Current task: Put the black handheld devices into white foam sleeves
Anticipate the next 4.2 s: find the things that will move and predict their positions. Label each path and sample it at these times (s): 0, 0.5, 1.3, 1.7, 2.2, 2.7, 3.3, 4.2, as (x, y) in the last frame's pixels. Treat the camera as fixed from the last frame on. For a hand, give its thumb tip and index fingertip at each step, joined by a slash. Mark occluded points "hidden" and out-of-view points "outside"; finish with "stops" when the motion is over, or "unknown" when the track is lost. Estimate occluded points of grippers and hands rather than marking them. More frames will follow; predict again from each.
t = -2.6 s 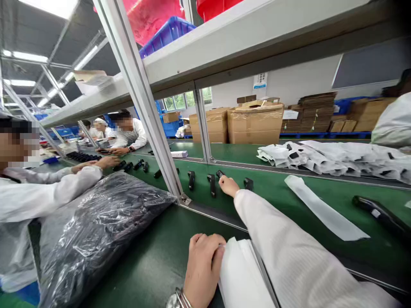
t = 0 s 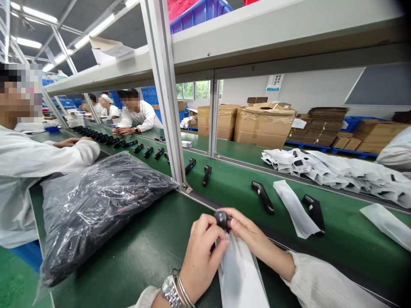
black handheld device: (190, 166) (190, 166) (204, 170) (215, 196) (238, 206) (224, 223) hidden hidden
white foam sleeve: (240, 274) (246, 205) (341, 216) stops
white foam sleeve: hidden (230, 270) (230, 270) (230, 270) (238, 277) (235, 277) (235, 194) (287, 203)
left hand: (224, 238)/(225, 245) (215, 228)/(215, 237) (219, 241)/(219, 248) (216, 241)/(217, 247) (219, 234)/(218, 245) (224, 238)/(223, 245) (211, 227)/(213, 228) (217, 233)/(220, 234)
right hand: (230, 220)/(220, 213) (242, 169)/(240, 178) (201, 175)/(203, 173) (229, 194)/(236, 173) (239, 204)/(246, 183) (230, 218)/(222, 209) (239, 166)/(239, 172) (233, 220)/(228, 226)

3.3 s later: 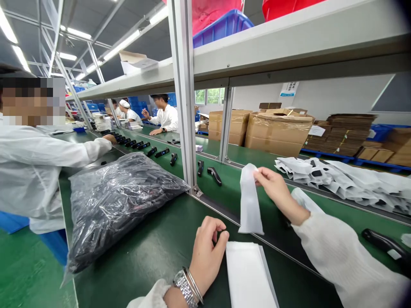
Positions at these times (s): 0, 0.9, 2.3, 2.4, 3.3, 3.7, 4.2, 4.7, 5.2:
black handheld device: (200, 168) (200, 168) (200, 168) (231, 179) (243, 244) (264, 212) hidden hidden hidden
black handheld device: hidden hidden hidden hidden (209, 174) (209, 174) (209, 174) (209, 174) (230, 180)
white foam sleeve: (249, 201) (307, 215) stops
white foam sleeve: (249, 275) (249, 275) (249, 275) (249, 275) (256, 289) (252, 282) (253, 288) (296, 217) (345, 236)
left hand: (224, 232)/(225, 233) (229, 239)/(232, 240) (232, 245)/(230, 256) (231, 245)/(230, 257) (243, 258)/(241, 260) (244, 250)/(245, 257) (231, 238)/(234, 247) (234, 250)/(228, 244) (231, 241)/(232, 253)
right hand: (253, 172)/(253, 179) (245, 228)/(240, 233) (234, 196)/(231, 187) (230, 187)/(232, 178) (241, 233)/(242, 212) (269, 204)/(278, 188) (240, 240)/(227, 246) (283, 185)/(282, 190) (231, 186)/(232, 177)

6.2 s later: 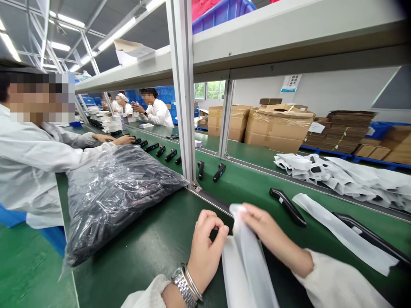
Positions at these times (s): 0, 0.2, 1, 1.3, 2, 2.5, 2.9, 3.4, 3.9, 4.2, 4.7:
black handheld device: (200, 169) (200, 169) (211, 174) (236, 199) hidden hidden hidden hidden hidden hidden hidden
white foam sleeve: (250, 255) (259, 197) (327, 225) stops
white foam sleeve: (232, 278) (232, 278) (232, 278) (243, 272) (236, 259) (240, 184) (402, 241) stops
left hand: (225, 226)/(225, 235) (226, 230)/(227, 237) (227, 237)/(228, 245) (230, 240)/(230, 244) (221, 222)/(219, 228) (223, 227)/(225, 229) (225, 232)/(226, 230) (226, 238)/(229, 233) stops
right hand: (238, 212)/(241, 223) (254, 167)/(255, 175) (214, 174)/(213, 172) (239, 199)/(247, 179) (234, 219)/(244, 229) (239, 181)/(234, 175) (236, 220)/(230, 223) (235, 222)/(229, 227) stops

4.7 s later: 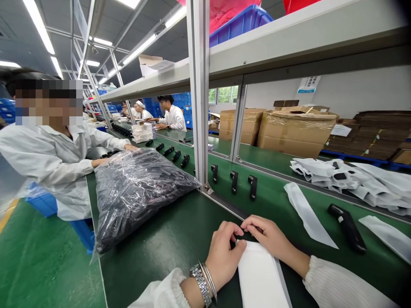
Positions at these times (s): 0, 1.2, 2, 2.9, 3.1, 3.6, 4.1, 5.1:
black handheld device: (234, 181) (234, 181) (273, 200) hidden hidden hidden hidden hidden
black handheld device: hidden (242, 182) (242, 182) (242, 182) (242, 182) (250, 187) (259, 198) hidden
white foam sleeve: (261, 277) (261, 277) (268, 280) (269, 276) (297, 235) outside stops
white foam sleeve: hidden hidden hidden hidden (264, 283) (264, 283) (264, 282) (299, 214)
left hand: (241, 244)/(244, 239) (241, 249)/(241, 254) (246, 245)/(244, 256) (241, 230)/(242, 238) (244, 239)/(239, 242) (245, 243)/(242, 256) (245, 245)/(245, 250) (238, 240)/(234, 242)
right hand: (248, 225)/(243, 231) (250, 222)/(243, 225) (268, 207)/(273, 191) (248, 250)/(253, 257) (288, 196)/(283, 203) (252, 193)/(252, 184) (258, 201)/(264, 186) (294, 178)/(294, 187)

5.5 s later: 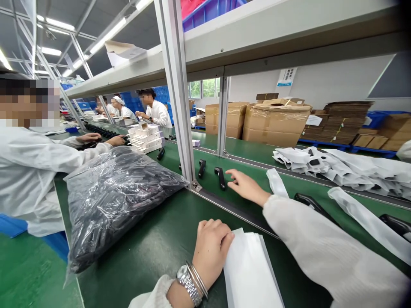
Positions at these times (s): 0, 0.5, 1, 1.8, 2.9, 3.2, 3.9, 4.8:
black handheld device: (220, 177) (233, 185) (238, 227) hidden hidden hidden hidden hidden
black handheld device: (202, 168) (202, 168) (202, 168) (202, 168) (249, 200) (243, 213) (245, 220) (246, 221)
white foam sleeve: (249, 270) (248, 268) (247, 274) (287, 204) stops
white foam sleeve: hidden hidden hidden (251, 268) (251, 271) (252, 275) (253, 279) (253, 283)
left hand: (231, 232)/(230, 245) (233, 235)/(232, 240) (234, 232)/(232, 237) (233, 245)/(228, 238) (234, 236)/(235, 243) (238, 240)/(238, 243) (240, 243)/(240, 247) (243, 246)/(246, 253)
right hand: (230, 183)/(227, 174) (235, 190)/(236, 178) (239, 222)/(227, 221) (238, 172)/(234, 166) (247, 209)/(249, 188) (242, 223)/(247, 192) (244, 219)/(245, 196) (243, 220)/(244, 202)

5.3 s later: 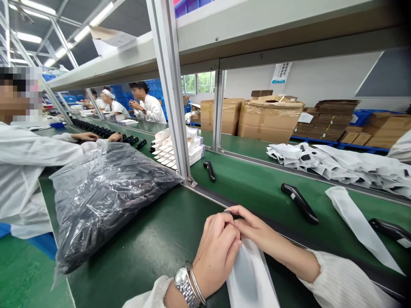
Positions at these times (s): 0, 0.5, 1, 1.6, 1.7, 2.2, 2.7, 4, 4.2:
white foam sleeve: (249, 275) (245, 271) (248, 271) (279, 211) (286, 205) (293, 213) (303, 211) (323, 196) (323, 196)
left hand: (234, 239)/(238, 245) (223, 223)/(227, 232) (224, 224)/(228, 233) (220, 221)/(223, 227) (221, 222)/(225, 228) (223, 224)/(228, 230) (226, 225)/(230, 232) (226, 239)/(230, 236) (227, 240)/(231, 236)
right hand: (232, 222)/(226, 216) (229, 244)/(225, 225) (237, 251)/(226, 228) (273, 175)/(272, 185) (280, 170)/(279, 179) (271, 180)/(267, 177) (312, 181)/(308, 184) (242, 212)/(239, 218) (242, 212)/(239, 217)

